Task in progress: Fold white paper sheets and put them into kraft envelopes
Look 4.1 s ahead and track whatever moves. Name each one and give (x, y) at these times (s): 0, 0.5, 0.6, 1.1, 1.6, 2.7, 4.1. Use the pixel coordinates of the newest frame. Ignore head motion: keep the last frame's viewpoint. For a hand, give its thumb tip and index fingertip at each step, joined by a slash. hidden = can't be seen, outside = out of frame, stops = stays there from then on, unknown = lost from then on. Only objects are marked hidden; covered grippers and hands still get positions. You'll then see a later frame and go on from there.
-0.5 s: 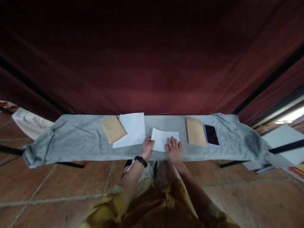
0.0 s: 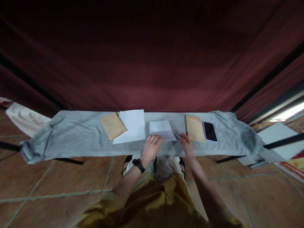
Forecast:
folded white paper sheet: (162, 131) (162, 141) (162, 140) (162, 140) (162, 140) (170, 128) (161, 136)
left hand: (159, 142)/(162, 141) (154, 155)/(159, 146) (153, 155)/(159, 146) (153, 155)/(159, 147) (151, 158)/(158, 146) (159, 129)/(160, 129) (154, 142)/(152, 143)
right hand: (183, 138)/(181, 133) (169, 142)/(164, 138) (172, 141)/(166, 138) (174, 147)/(170, 142) (174, 148)/(171, 143) (179, 130)/(178, 125) (171, 139)/(171, 141)

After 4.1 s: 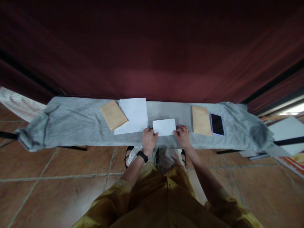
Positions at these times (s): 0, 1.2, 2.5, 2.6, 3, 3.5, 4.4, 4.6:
left hand: (157, 133)/(155, 135) (161, 137)/(162, 129) (177, 135)/(177, 128) (173, 133)/(172, 126) (162, 133)/(160, 125) (162, 133)/(160, 125) (160, 125)/(159, 126) (164, 125)/(162, 128)
right hand: (175, 132)/(175, 133) (176, 135)/(177, 136) (173, 143)/(174, 132) (173, 141)/(174, 132) (169, 136)/(171, 129) (169, 132)/(171, 125) (165, 136)/(170, 126) (165, 139)/(166, 128)

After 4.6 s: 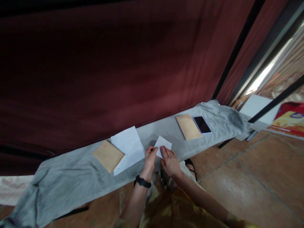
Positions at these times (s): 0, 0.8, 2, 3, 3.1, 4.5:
left hand: (158, 146)/(157, 149) (157, 158)/(154, 149) (167, 160)/(167, 151) (171, 161)/(166, 150) (171, 161)/(166, 150) (156, 157)/(156, 151)
right hand: (163, 159)/(161, 148) (173, 150)/(173, 144) (168, 152)/(168, 145) (174, 148)/(173, 149) (172, 148)/(172, 149) (167, 149)/(167, 142)

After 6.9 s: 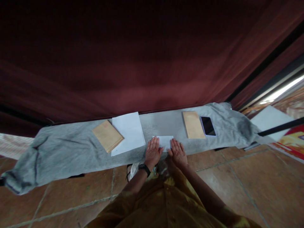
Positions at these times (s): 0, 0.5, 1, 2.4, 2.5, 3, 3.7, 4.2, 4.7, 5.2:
left hand: (162, 149)/(159, 139) (159, 139)/(161, 136) (158, 138)/(156, 140) (172, 148)/(170, 139) (171, 146)/(168, 138) (166, 140)/(162, 131) (166, 150)/(165, 141) (165, 150)/(165, 141) (161, 151)/(159, 142) (161, 148)/(159, 141)
right hand: (169, 150)/(171, 141) (169, 150)/(171, 141) (175, 146)/(177, 138) (171, 153)/(168, 143) (171, 153)/(168, 143) (169, 152)/(168, 143) (167, 144)/(165, 137) (168, 145)/(166, 138) (172, 156)/(169, 147) (171, 156)/(168, 147)

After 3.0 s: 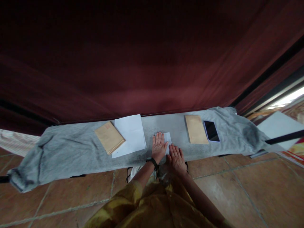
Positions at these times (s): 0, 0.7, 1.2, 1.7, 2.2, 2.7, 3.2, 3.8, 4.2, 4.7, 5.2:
left hand: (167, 144)/(164, 135) (167, 154)/(167, 145) (167, 154)/(167, 145) (162, 155)/(160, 146) (163, 153)/(161, 145) (165, 148)/(164, 147) (166, 151)/(161, 143) (161, 149)/(161, 141) (172, 148)/(172, 140) (168, 143)/(168, 135) (168, 163)/(168, 151)
right hand: (170, 156)/(170, 147) (168, 148)/(166, 141) (169, 149)/(167, 141) (173, 161)/(170, 151) (172, 161)/(170, 151) (171, 159)/(170, 148) (171, 149)/(168, 149) (167, 159)/(165, 149) (169, 159)/(166, 152) (168, 158)/(166, 149) (171, 158)/(167, 150)

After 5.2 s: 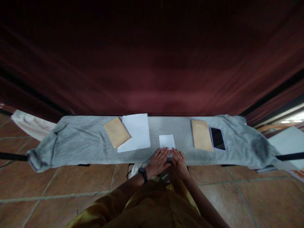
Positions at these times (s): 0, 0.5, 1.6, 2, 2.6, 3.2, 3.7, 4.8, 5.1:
folded white paper sheet: (167, 144) (167, 144) (172, 149) stops
right hand: (174, 160)/(170, 151) (175, 160)/(170, 151) (179, 152)/(182, 146) (181, 154)/(183, 147) (177, 153)/(177, 146) (177, 153)/(179, 145) (170, 154)/(169, 145) (172, 156)/(171, 147) (172, 155)/(171, 147)

